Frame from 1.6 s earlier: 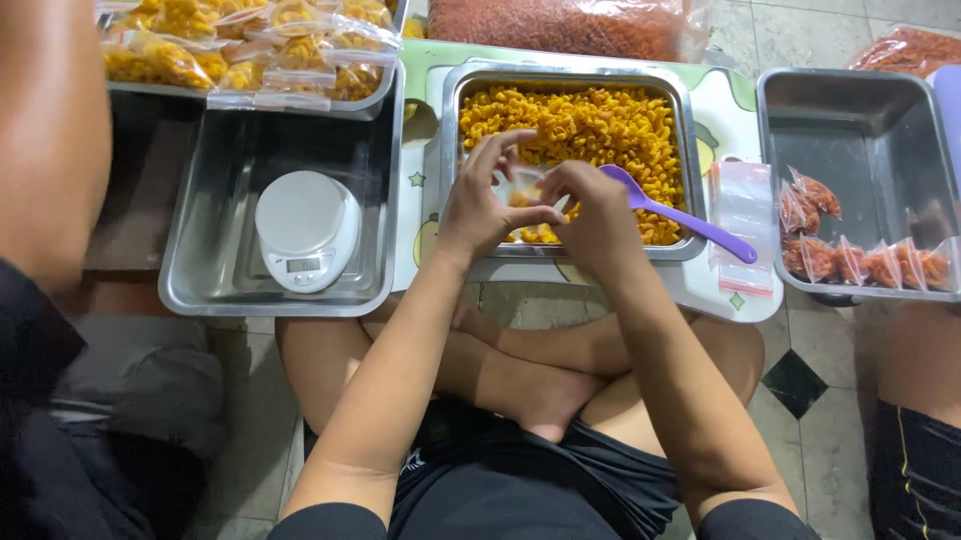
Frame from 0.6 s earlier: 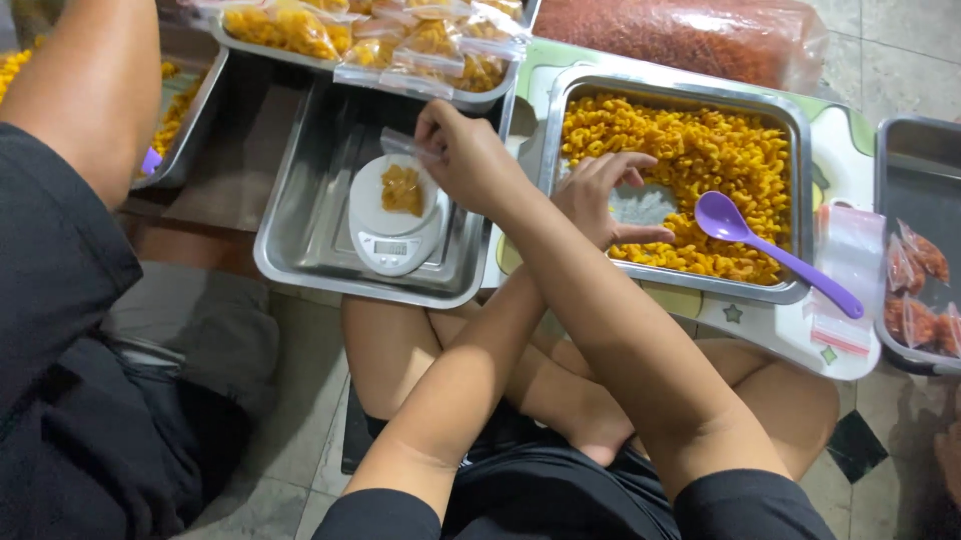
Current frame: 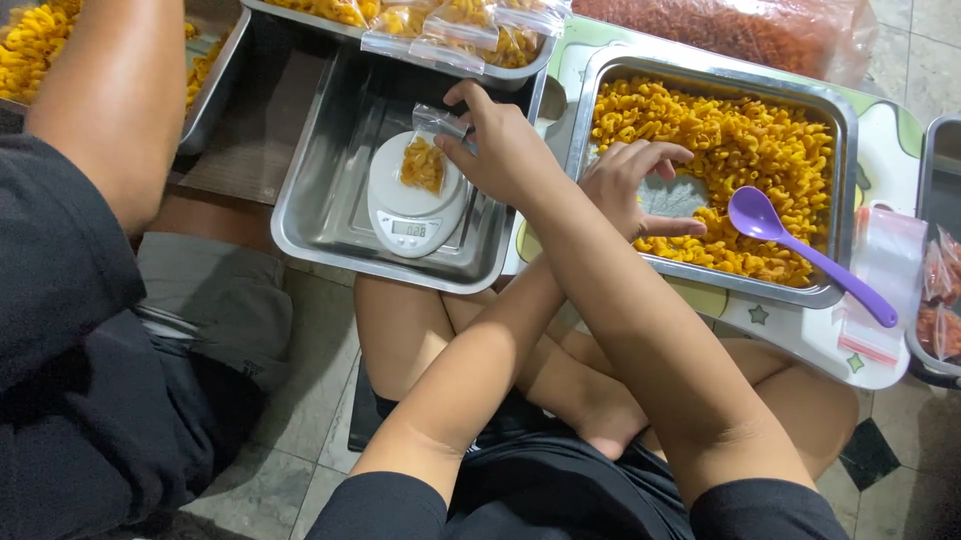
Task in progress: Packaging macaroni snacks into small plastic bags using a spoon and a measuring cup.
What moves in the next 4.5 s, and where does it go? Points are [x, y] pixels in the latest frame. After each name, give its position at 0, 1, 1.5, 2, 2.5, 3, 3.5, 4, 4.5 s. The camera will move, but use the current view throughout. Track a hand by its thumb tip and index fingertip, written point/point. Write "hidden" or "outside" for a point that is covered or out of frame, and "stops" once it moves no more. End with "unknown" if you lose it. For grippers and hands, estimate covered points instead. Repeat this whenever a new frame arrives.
small clear zip bag of macaroni: [425, 159] [408, 138] outside hidden hidden hidden hidden hidden hidden
left hand: [702, 229]/[688, 160] [705, 224]/[691, 158] [680, 183]/[667, 115] [647, 177]/[639, 123] [710, 178]/[698, 157] [700, 177]/[694, 163] stops
right hand: [436, 141]/[450, 103] [420, 124]/[402, 96] outside [486, 43]/[481, 9] outside [852, 371]/[877, 349] [868, 353]/[869, 345] [859, 336]/[865, 333] [895, 323]/[899, 324]

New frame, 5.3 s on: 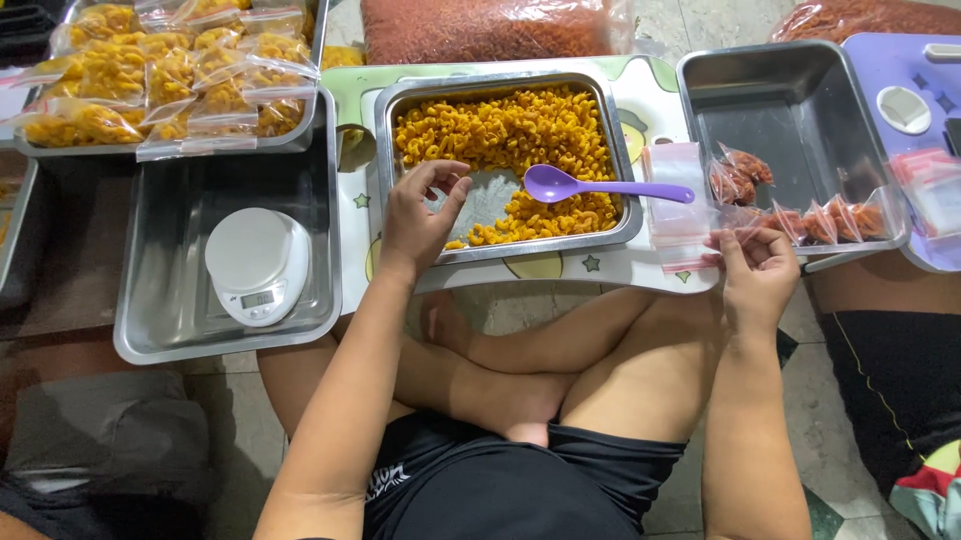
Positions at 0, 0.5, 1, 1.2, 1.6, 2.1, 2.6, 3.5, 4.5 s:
small clear zip bag of macaroni: [733, 213] [760, 205] [595, 178] [511, 170] [482, 162] [509, 169] [500, 177] [497, 182] [508, 185]
left hand: [468, 181]/[467, 174] [499, 218]/[493, 196] [500, 244]/[504, 199] [499, 235]/[500, 194] [515, 188]/[509, 179] [503, 189]/[497, 186] [503, 185]/[494, 189] [517, 215]/[514, 139] [521, 217]/[521, 155]
right hand: [725, 228]/[738, 239] [758, 226]/[751, 219] [576, 194]/[590, 179] [523, 187]/[525, 176] [503, 189]/[510, 184] [498, 201]/[502, 194] [505, 192]/[506, 194] [516, 185]/[529, 198] [511, 191]/[524, 172]

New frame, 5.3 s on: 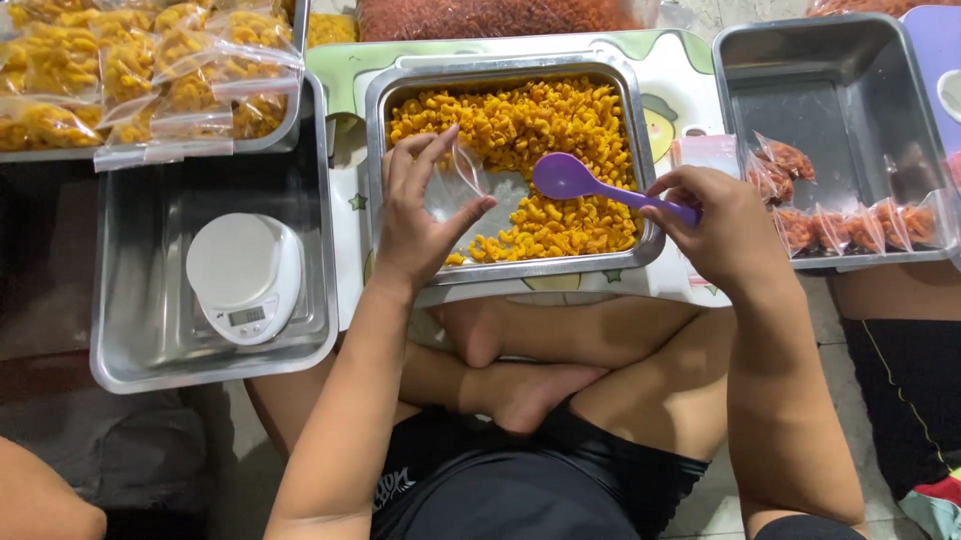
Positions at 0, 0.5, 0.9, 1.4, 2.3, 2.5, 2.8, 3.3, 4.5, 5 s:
small clear zip bag of macaroni: [456, 180] [457, 184] [462, 182] [469, 189] [467, 183] [462, 178] [450, 170] [455, 176] [470, 195] [467, 189]
purple plastic spoon: [611, 192] [555, 231] [563, 220] [600, 172] [574, 170] [549, 198] [523, 243] [573, 209] [539, 183] [534, 169]
left hand: [494, 201]/[455, 129] [497, 202]/[454, 127] [500, 203]/[465, 131] [501, 211]/[469, 141] [498, 205]/[455, 131] [491, 200]/[448, 130] [484, 194]/[430, 121] [485, 195]/[443, 129] [511, 218]/[482, 155] [503, 214]/[465, 150]
right hand: [644, 214]/[651, 201] [593, 245]/[587, 227] [595, 229]/[591, 210] [631, 200]/[638, 176] [616, 198]/[611, 175] [587, 212]/[580, 201] [560, 254]/[558, 237] [607, 224]/[612, 202] [553, 188]/[577, 177] [606, 184]/[583, 211]

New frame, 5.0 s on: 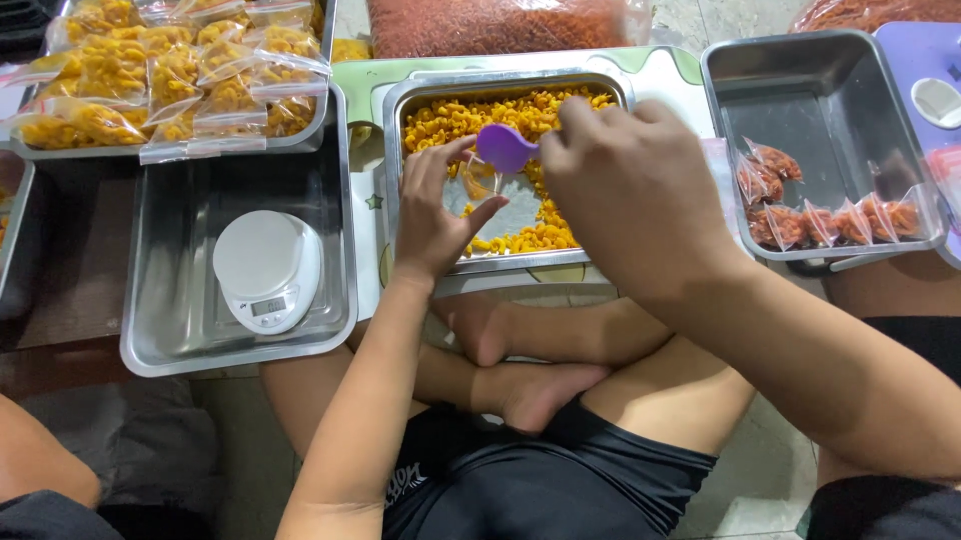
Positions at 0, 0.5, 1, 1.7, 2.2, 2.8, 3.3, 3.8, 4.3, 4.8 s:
small clear zip bag of macaroni: [476, 179] [451, 173] [441, 167] [455, 178] [456, 168] [456, 168] [456, 170] [476, 180] [475, 178] [466, 183]
purple plastic spoon: [538, 152] [547, 161] [545, 201] [498, 199] [549, 187] [521, 230] [537, 219] [578, 145] [545, 154] [564, 151]
left hand: [509, 200]/[475, 144] [481, 174]/[458, 142] [461, 170]/[423, 142] [475, 178]/[445, 150] [479, 180]/[443, 136] [482, 182]/[445, 139] [483, 181]/[447, 138] [501, 193]/[454, 132] [500, 193]/[453, 133] [490, 183]/[463, 147]
right hand: [602, 163]/[583, 187] [570, 177]/[571, 166] [578, 211]/[575, 198] [521, 200]/[519, 191] [583, 193]/[580, 181] [546, 235]/[545, 221] [567, 219]/[563, 208] [618, 162]/[618, 142] [585, 174]/[583, 148] [597, 167]/[600, 146]

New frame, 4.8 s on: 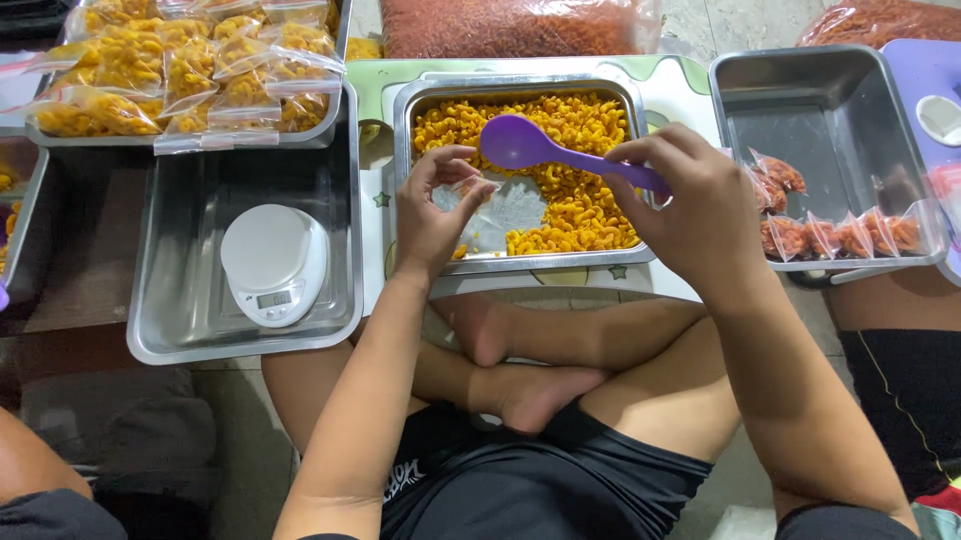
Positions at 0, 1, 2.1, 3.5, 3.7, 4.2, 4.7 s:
small clear zip bag of macaroni: [475, 186] [489, 197] [515, 180] [485, 194] stops
purple plastic spoon: [572, 158] [492, 155] [518, 145] [568, 178] [563, 180] [557, 187] [553, 178]
left hand: [498, 186]/[473, 150] [520, 223]/[483, 149] [520, 223]/[520, 188] [526, 214]/[500, 169] [531, 225]/[498, 164] [529, 219]/[505, 146] [522, 206]/[495, 142]
right hand: [604, 175]/[608, 154] [513, 200]/[510, 192] [542, 185]/[543, 176] [594, 186]/[595, 169] [579, 188]/[587, 167] [572, 190]/[592, 192] [597, 160]/[597, 187]

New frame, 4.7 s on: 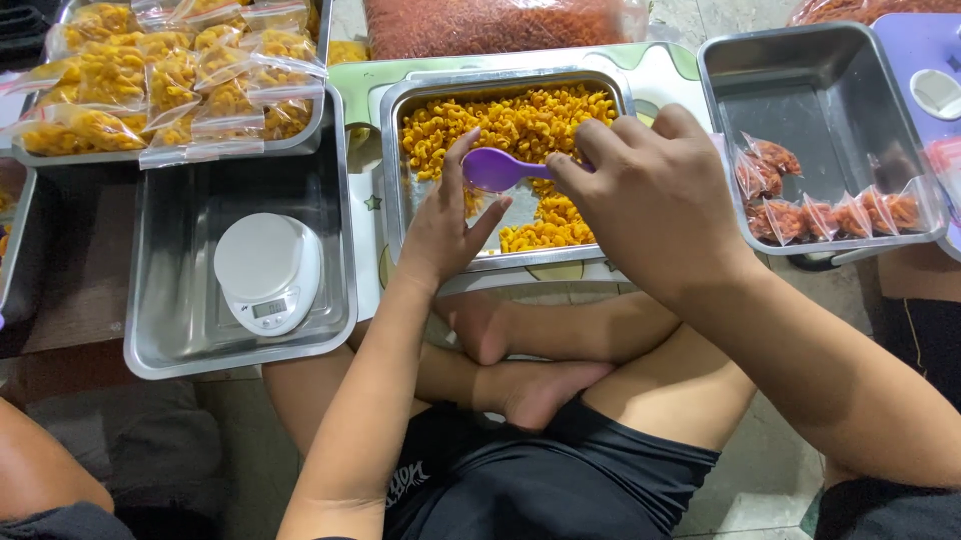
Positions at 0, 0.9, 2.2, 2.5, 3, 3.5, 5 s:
small clear zip bag of macaroni: [473, 197] [436, 167] [474, 189] [474, 190] [474, 193] [474, 193] [475, 179]
purple plastic spoon: [536, 171] [543, 221] [551, 153] [546, 155] [540, 160] [535, 157] [591, 197]
left hand: [510, 201]/[479, 138] [466, 166]/[424, 114] [510, 201]/[476, 139] [511, 202]/[478, 140] [512, 202]/[476, 140] [513, 201]/[472, 133] [495, 202]/[477, 131]
right hand: [580, 151]/[581, 178] [572, 227]/[574, 218] [588, 171]/[586, 148] [583, 175]/[583, 150] [581, 178]/[575, 157] [571, 173]/[566, 154] [600, 182]/[608, 148]

